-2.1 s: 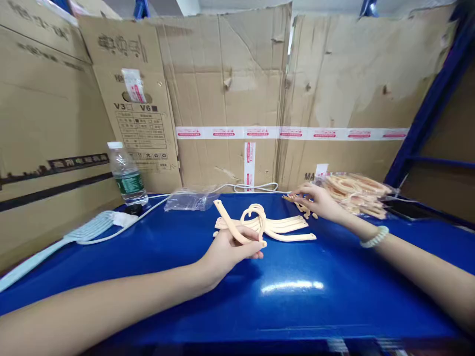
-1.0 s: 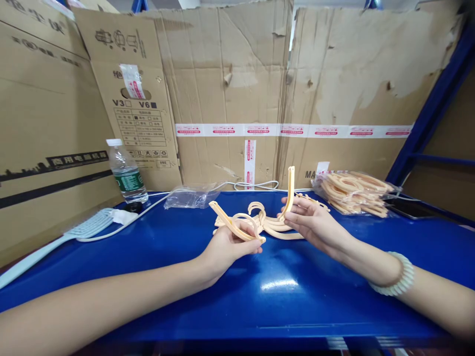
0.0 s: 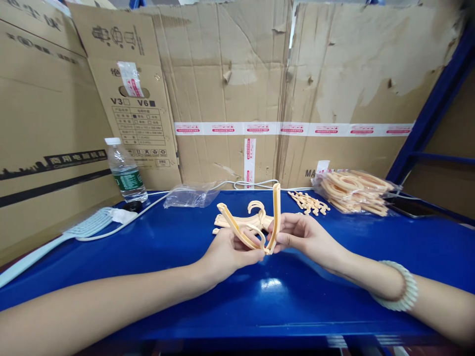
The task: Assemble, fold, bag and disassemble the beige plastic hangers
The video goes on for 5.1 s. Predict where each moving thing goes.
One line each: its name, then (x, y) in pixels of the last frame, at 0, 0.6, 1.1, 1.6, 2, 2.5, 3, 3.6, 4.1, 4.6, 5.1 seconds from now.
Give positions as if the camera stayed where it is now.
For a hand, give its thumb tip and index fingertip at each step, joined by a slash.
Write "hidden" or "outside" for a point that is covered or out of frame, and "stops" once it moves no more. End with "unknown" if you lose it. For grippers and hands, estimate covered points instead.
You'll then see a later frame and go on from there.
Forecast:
beige plastic hanger: (249, 237) (260, 238) (264, 212) (262, 238) (263, 237) (263, 236) (264, 235) (263, 231) (260, 220) stops
beige hanger arm piece: (277, 219) (284, 215) (290, 214) (284, 245) (283, 244) (283, 241) (286, 243) (284, 237) (279, 224) (285, 227) (282, 227)
beige plastic hanger: (263, 229) (263, 229) (263, 229) (263, 229) (263, 229) (263, 229) (265, 228) (263, 227) (260, 216) stops
beige plastic hanger: hidden hidden (262, 223) (262, 223) (262, 223) (262, 223) (262, 223) (262, 221) (260, 212) stops
left hand: (268, 256)/(261, 251) (264, 242)/(254, 239) (233, 206)/(230, 202) (222, 238)/(224, 240) (223, 244)/(221, 245) (225, 237)/(221, 242) (240, 246)/(238, 247) (236, 237)/(235, 241) (234, 229)/(232, 231) (239, 231)/(241, 234) (238, 230)/(244, 234)
right hand: (273, 238)/(271, 234) (271, 238)/(274, 230) (296, 217)/(294, 215) (297, 251)/(298, 249) (296, 245)/(299, 247) (299, 244)/(301, 245) (300, 246)/(303, 241) (298, 238)/(303, 237) (290, 224)/(292, 222) (304, 200)/(308, 203) (294, 224)/(295, 224)

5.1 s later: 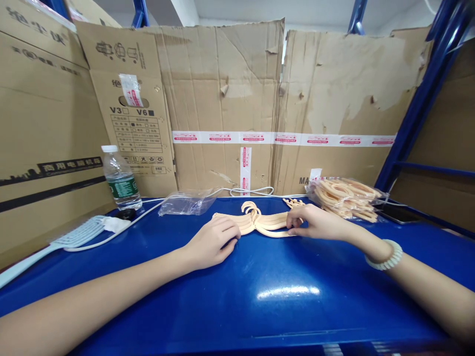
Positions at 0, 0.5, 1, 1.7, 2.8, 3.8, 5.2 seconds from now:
left hand: (234, 238)/(240, 242) (234, 239)/(239, 242) (236, 237)/(239, 242) (235, 238)/(239, 243) (234, 238)/(239, 243) (243, 247)/(246, 223) (231, 228)/(239, 227)
right hand: (289, 231)/(290, 231) (289, 234)/(292, 234) (292, 230)/(294, 232) (293, 230)/(296, 231) (304, 206)/(304, 208) (271, 242)/(264, 221) (297, 205)/(295, 208)

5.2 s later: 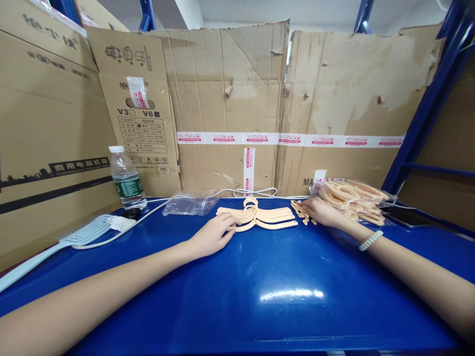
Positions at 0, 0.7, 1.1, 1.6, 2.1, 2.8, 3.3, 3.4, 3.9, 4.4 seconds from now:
beige plastic hanger: (255, 222) (255, 214) (256, 215) (254, 216) (252, 217) (252, 217) (253, 216) (253, 216) (251, 211) (250, 210)
beige hanger arm piece: (277, 226) (277, 229) (276, 232) (274, 224) (272, 223) (272, 224) (274, 222) (274, 222) (274, 220) (274, 213)
small beige hanger clip: hidden (298, 195) (302, 196) (300, 205) (300, 204) (296, 207) (302, 203) (303, 202) (306, 200) (314, 197)
left hand: (234, 229)/(242, 228) (234, 223)/(247, 217) (234, 225)/(247, 219) (231, 224)/(238, 225) (230, 223)/(235, 224) (230, 223)/(235, 223) (233, 226)/(240, 227) (234, 226)/(241, 227) (235, 222)/(242, 222) (231, 225)/(234, 225)
right hand: (301, 206)/(298, 210) (297, 204)/(300, 194) (294, 203)/(300, 209) (294, 215)/(295, 208) (290, 219)/(290, 213) (289, 224)/(294, 221) (287, 222)/(298, 217) (289, 221)/(300, 216) (291, 220)/(300, 215) (307, 201)/(303, 202)

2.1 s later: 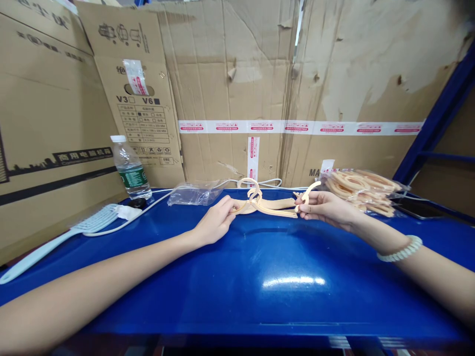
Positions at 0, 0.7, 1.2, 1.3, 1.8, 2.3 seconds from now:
beige hanger arm piece: (278, 213) (278, 214) (280, 212) (280, 211) (281, 210) (281, 203)
small beige hanger clip: (307, 194) (303, 197) (309, 192) (311, 192) (314, 189) (323, 186)
right hand: (297, 209)/(296, 203) (296, 214)/(301, 211) (293, 212)/(305, 207) (295, 211)/(307, 206) (298, 210)/(307, 205) (316, 190)/(310, 192)

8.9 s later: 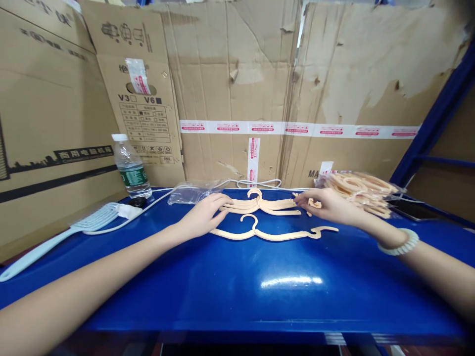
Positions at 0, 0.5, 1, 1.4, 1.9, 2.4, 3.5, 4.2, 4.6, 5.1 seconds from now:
beige plastic hanger: (259, 207) (257, 206) (255, 199) (254, 201) (254, 203) (256, 206) (255, 231) (256, 235) stops
small beige hanger clip: hidden hidden (316, 186) (303, 188) (314, 195) (312, 199) (319, 227) (319, 234) stops
left hand: (228, 209)/(235, 207) (229, 212)/(235, 210) (223, 203)/(231, 203) (224, 211)/(232, 210) (224, 212)/(232, 211) (225, 213)/(234, 213) (225, 233)/(223, 238) stops
right hand: (301, 201)/(294, 201) (310, 209)/(306, 214) (315, 187)/(316, 188) (313, 195)/(312, 193) (304, 209)/(304, 209) (299, 216)/(305, 215) (323, 225)/(321, 225) (320, 233)/(322, 231) stops

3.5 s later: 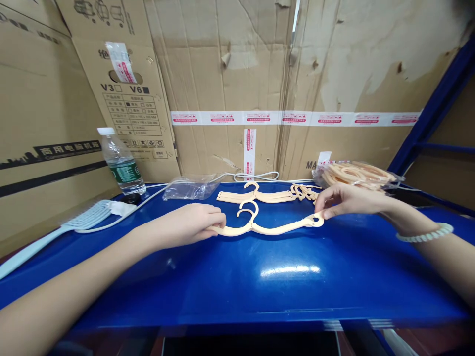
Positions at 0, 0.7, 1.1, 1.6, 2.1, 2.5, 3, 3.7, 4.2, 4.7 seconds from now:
beige plastic hanger: (251, 227) (251, 227) (251, 227) (251, 227) (251, 227) (254, 218) (256, 213) stops
beige hanger arm piece: (279, 229) (279, 229) (279, 229) (279, 229) (279, 229) (281, 223) (282, 218) stops
beige plastic hanger: (255, 197) (255, 197) (255, 197) (255, 197) (255, 197) (255, 197) (255, 197) (257, 195) (258, 194) (267, 179)
small beige hanger clip: (311, 220) (311, 220) (311, 220) (311, 220) (311, 220) (315, 217) (317, 214) hidden hidden (321, 212)
left hand: (220, 229)/(219, 234) (220, 229)/(219, 236) (220, 229)/(220, 237) (219, 229)/(219, 236) (221, 231)/(219, 235) (223, 223)/(228, 223) (225, 220)/(232, 215) (229, 216)/(233, 215) (231, 216)/(237, 215) (228, 213)/(235, 208)
right hand: (322, 218)/(319, 218) (318, 225)/(320, 224) (317, 225)/(321, 224) (318, 225)/(321, 224) (318, 225)/(319, 220) (319, 223)/(310, 214) (318, 219)/(313, 214) (295, 201)/(292, 200) (290, 205)/(291, 207) (302, 193)/(309, 194)

